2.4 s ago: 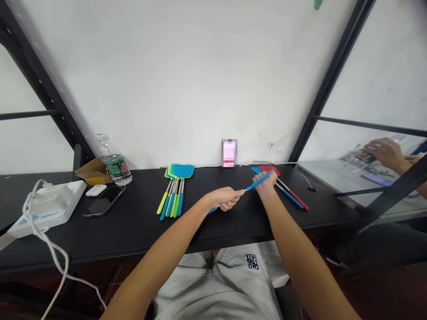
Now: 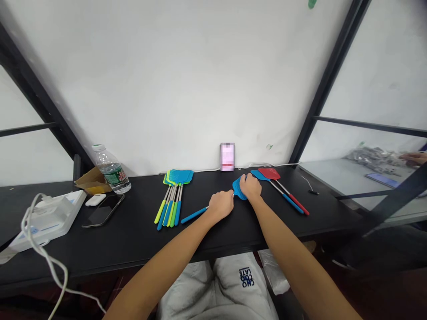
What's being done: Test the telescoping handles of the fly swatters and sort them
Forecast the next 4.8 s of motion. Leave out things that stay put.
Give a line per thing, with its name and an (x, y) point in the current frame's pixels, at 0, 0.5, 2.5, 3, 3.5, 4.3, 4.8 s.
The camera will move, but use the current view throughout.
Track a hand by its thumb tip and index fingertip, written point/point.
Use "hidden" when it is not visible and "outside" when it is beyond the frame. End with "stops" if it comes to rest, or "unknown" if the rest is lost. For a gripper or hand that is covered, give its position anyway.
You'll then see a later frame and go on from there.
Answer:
telescoping metal rod: (220, 204) (221, 203) (239, 214) (237, 216) (239, 221) (223, 192) (196, 169)
blue handle grip: (194, 215) (194, 214) (228, 189) (224, 191) (230, 188) (239, 182) (223, 174)
left hand: (233, 196)/(231, 199) (234, 195)/(232, 199) (252, 216)/(244, 218) (253, 219)/(240, 217) (257, 236)/(244, 227) (231, 194)/(233, 194) (204, 176)/(206, 182)
right hand: (244, 175)/(246, 179) (243, 175)/(245, 179) (221, 179)/(223, 183) (217, 180)/(218, 185) (224, 176)/(225, 179) (242, 169)/(240, 174) (226, 175)/(232, 176)

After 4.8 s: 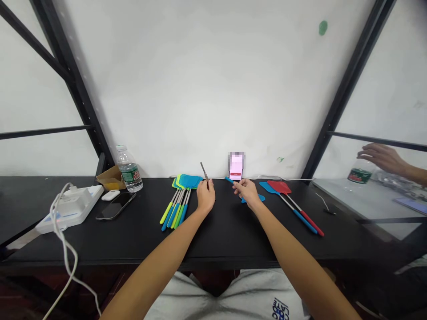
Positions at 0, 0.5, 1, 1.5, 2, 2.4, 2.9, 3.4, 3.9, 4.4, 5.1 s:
blue fly swatter head: (260, 198) (260, 198) (260, 198) (260, 198) (247, 198) (247, 199) (249, 194) (258, 186) (257, 186) (259, 189) (257, 191)
telescoping metal rod: (205, 173) (200, 183) (203, 183) (205, 179) (212, 171) (222, 182) (226, 185) (235, 190) (234, 189) (236, 194) (236, 196)
blue handle grip: (231, 181) (228, 186) (226, 190) (223, 192) (214, 205) (211, 199) (211, 199) (212, 201) stops
left hand: (211, 180)/(213, 187) (201, 177)/(204, 184) (202, 176)/(205, 184) (218, 182)/(220, 189) (215, 183)/(215, 192) (220, 187)/(220, 193) (221, 192)/(221, 195) (224, 196)/(225, 198) (223, 196)/(224, 198) (224, 200)/(226, 201) (224, 200)/(224, 202)
right hand: (234, 182)/(240, 184) (233, 190)/(230, 189) (232, 193)/(228, 191) (226, 197)/(224, 196) (243, 186)/(252, 187) (238, 200)/(255, 189) (249, 186)/(258, 188) (271, 178)/(267, 185) (270, 178)/(266, 185) (270, 179)/(266, 185) (267, 181)/(265, 187)

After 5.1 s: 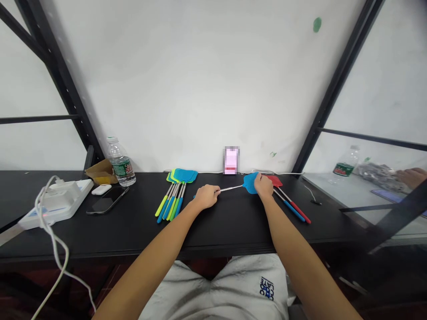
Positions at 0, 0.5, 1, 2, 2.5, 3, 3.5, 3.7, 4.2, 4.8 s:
blue fly swatter head: (251, 183) (251, 180) (253, 177) (249, 183) (248, 182) (248, 182) (245, 164) (251, 166) (257, 168) (267, 169)
telescoping metal rod: (231, 188) (231, 187) (232, 186) (230, 188) (229, 187) (229, 188) (224, 179) (228, 181) (232, 182) (236, 181)
right hand: (260, 174)/(258, 180) (261, 170)/(257, 175) (264, 169)/(259, 173) (253, 172)/(256, 179) (251, 172)/(254, 178) (250, 173)/(253, 178) (246, 169)/(247, 178) (236, 172)/(239, 182) (239, 171)/(244, 180) (250, 171)/(256, 178)

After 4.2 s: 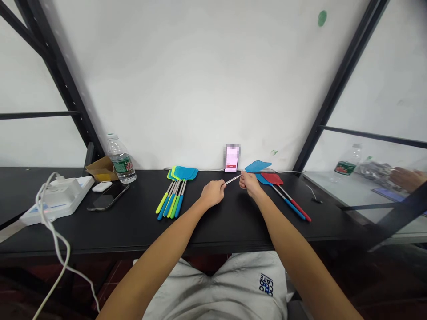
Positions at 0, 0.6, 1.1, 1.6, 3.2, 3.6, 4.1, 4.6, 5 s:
blue fly swatter head: (258, 166) (268, 167) (272, 167) (271, 167) (255, 160) (257, 159) (265, 157) (262, 158) (260, 159)
blue handle grip: (213, 192) (206, 193) (209, 193) (205, 193) (218, 191) (221, 189) stops
right hand: (240, 169)/(245, 178) (251, 168)/(256, 176) (258, 166)/(261, 175) (256, 166)/(261, 175) (233, 172)/(236, 181) (235, 171)/(237, 182) (241, 168)/(242, 180) (238, 170)/(238, 181) (237, 170)/(238, 182)

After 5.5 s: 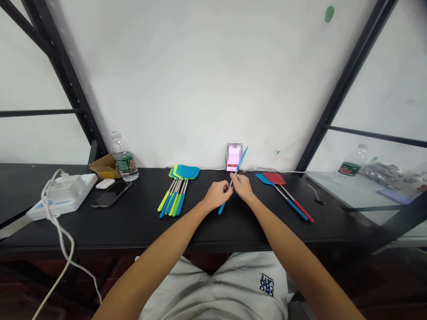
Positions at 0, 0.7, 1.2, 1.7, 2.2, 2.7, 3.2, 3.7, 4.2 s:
blue fly swatter head: (242, 157) (229, 158) (196, 152) (186, 165) (183, 169) stops
telescoping metal rod: (232, 180) (224, 179) (193, 173) (179, 180) (178, 180) (179, 181) (180, 181) (179, 182) (178, 184)
blue handle grip: (222, 206) (216, 207) (190, 200) hidden hidden hidden hidden hidden (166, 205)
red fly swatter: (284, 188) (284, 188) (285, 189) (283, 189) (276, 190) (275, 186) (259, 178) (220, 181) (236, 185)
red handle grip: (304, 212) (304, 212) (304, 212) (305, 210) (303, 210) (301, 209) (288, 190) (250, 190) (220, 185)
left hand: (232, 188)/(229, 193) (226, 182)/(223, 186) (194, 177)/(192, 177) (181, 184)/(179, 183) (180, 186)/(177, 184) (178, 184)/(177, 183) (176, 183)/(174, 182) (182, 176)/(179, 176) (220, 193)/(220, 187)
right hand: (232, 173)/(235, 185) (229, 176)/(231, 187) (266, 179)/(275, 178) (268, 182)/(276, 180) (267, 183)/(273, 181) (266, 182)/(269, 180) (253, 175)/(249, 172) (224, 181)/(220, 177) (225, 185)/(220, 181)

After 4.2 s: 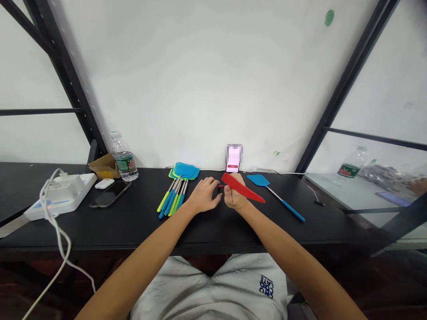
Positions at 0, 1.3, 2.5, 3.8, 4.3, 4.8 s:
red fly swatter: (237, 187) (250, 176) (251, 174) (248, 174) (254, 171) (262, 166)
red handle grip: (221, 186) (219, 188) (218, 191) (217, 192) (216, 191) (210, 189)
left hand: (220, 194)/(220, 188) (219, 194)/(219, 187) (220, 194)/(217, 194) (220, 193)/(215, 193) (219, 193)/(214, 193) (212, 191)/(209, 191)
right hand: (226, 186)/(220, 182) (243, 173)/(233, 178) (242, 173)/(233, 179) (241, 173)/(232, 178) (249, 170)/(239, 174) (257, 167)/(246, 174)

